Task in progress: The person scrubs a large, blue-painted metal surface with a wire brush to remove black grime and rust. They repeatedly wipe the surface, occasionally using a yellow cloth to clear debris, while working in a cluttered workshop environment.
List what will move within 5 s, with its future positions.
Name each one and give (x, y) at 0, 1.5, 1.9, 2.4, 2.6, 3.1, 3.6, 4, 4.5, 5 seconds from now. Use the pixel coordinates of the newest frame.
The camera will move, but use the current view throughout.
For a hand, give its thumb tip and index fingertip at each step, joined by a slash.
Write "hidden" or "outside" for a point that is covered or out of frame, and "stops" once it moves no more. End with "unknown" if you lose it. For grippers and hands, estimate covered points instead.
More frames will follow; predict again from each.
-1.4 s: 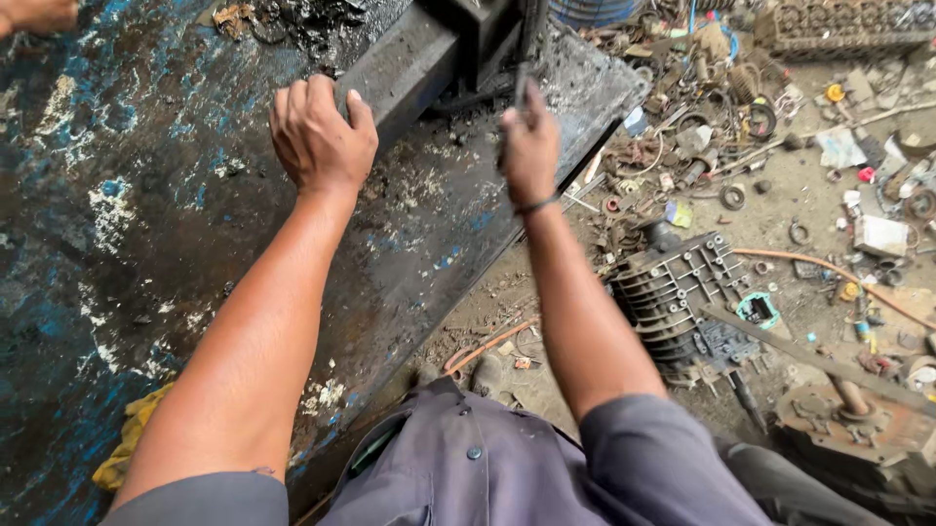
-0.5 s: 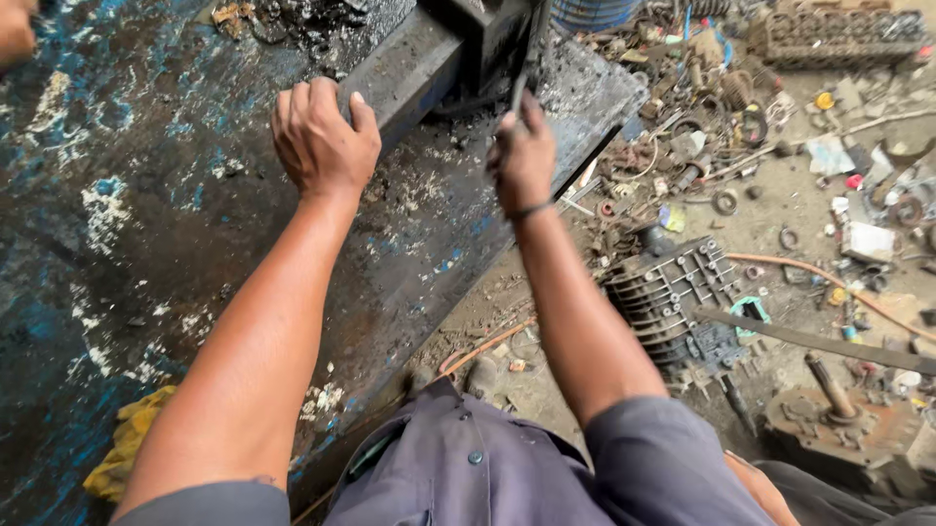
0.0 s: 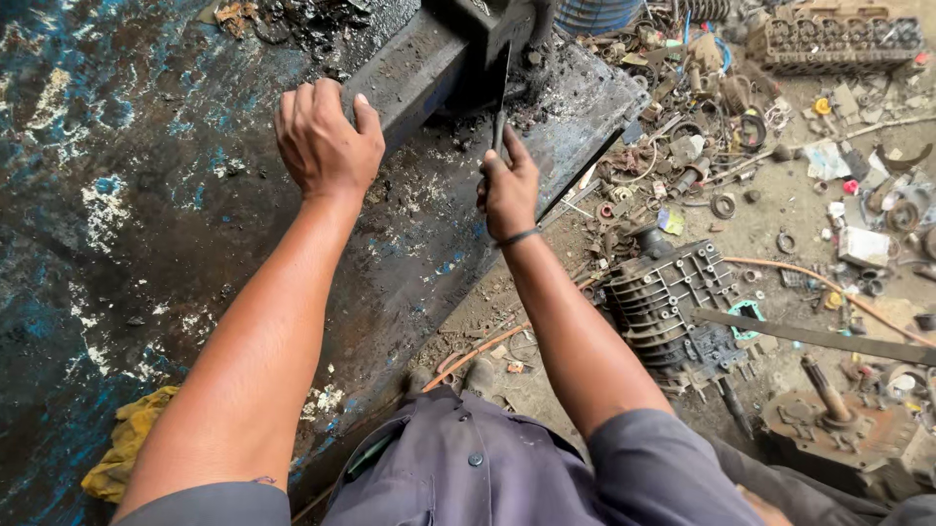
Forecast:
dark wide-bladed scraper: (500, 114) (517, 159) (509, 179) (594, 125) (679, 96) (621, 65) (529, 135) (467, 120) (413, 129) (388, 103)
left hand: (356, 97)/(342, 106) (348, 100)/(333, 111) (345, 100)/(335, 111) (347, 102)/(332, 111) (348, 102)/(332, 108) (345, 102)/(332, 109) (338, 102)/(318, 87) (322, 110)/(309, 93) (318, 117)/(301, 99) (320, 116)/(302, 101)
right hand: (492, 152)/(510, 123) (548, 192)/(530, 167) (554, 198)/(537, 174) (631, 147)/(626, 127) (670, 122)/(669, 102) (625, 106)/(628, 88) (545, 183)/(563, 146) (490, 153)/(491, 140) (435, 152)/(443, 150) (414, 130)/(416, 133)

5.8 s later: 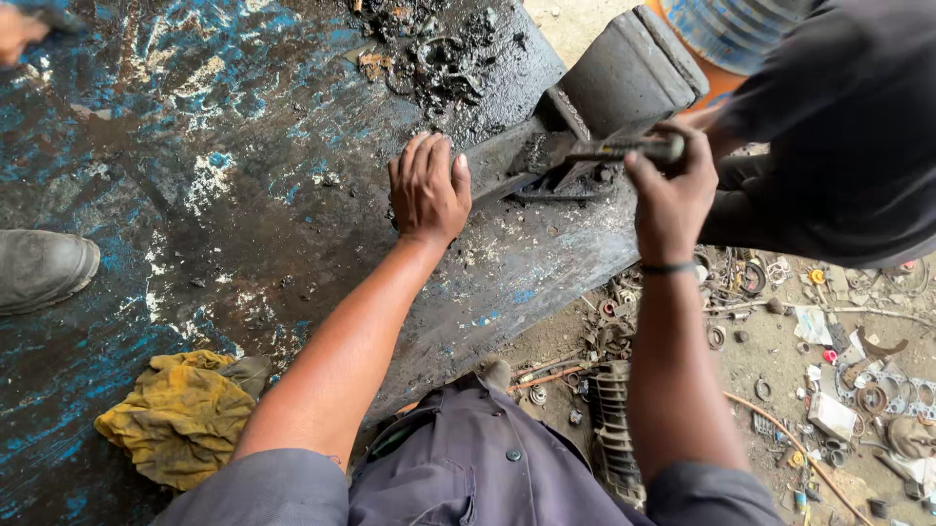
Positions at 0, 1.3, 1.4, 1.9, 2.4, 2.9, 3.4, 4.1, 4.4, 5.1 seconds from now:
dark wide-bladed scraper: (592, 150) (598, 101) (598, 94) (553, 114) (599, 95) (555, 120) (585, 113) (563, 85) (523, 96) (515, 93)
left hand: (456, 155)/(445, 140) (455, 153)/(429, 127) (456, 151)/(429, 126) (456, 150)/(427, 124) (452, 149)/(426, 122) (452, 149)/(428, 123) (449, 151)/(426, 127) (451, 151)/(426, 126) (452, 153)/(427, 125) (451, 152)/(422, 119)
right hand: (636, 154)/(653, 135) (657, 12)/(655, 24) (663, 14)/(661, 21) (630, 40)/(628, 51) (663, 21)/(643, 34) (639, 35)/(637, 47) (644, 26)/(638, 43) (635, 2)/(629, 13) (602, 6)/(596, 19) (599, 4)/(591, 21)

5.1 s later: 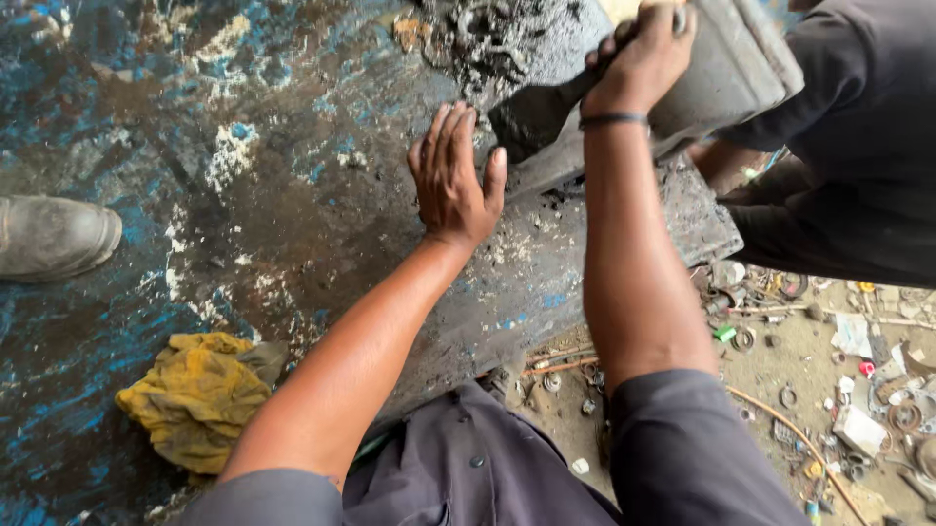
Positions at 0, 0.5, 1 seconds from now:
dark wide-bladed scraper: (570, 92) (625, 86) (596, 108)
right hand: (680, 0)/(668, 19) outside/(700, 21) (709, 26)/(688, 41)

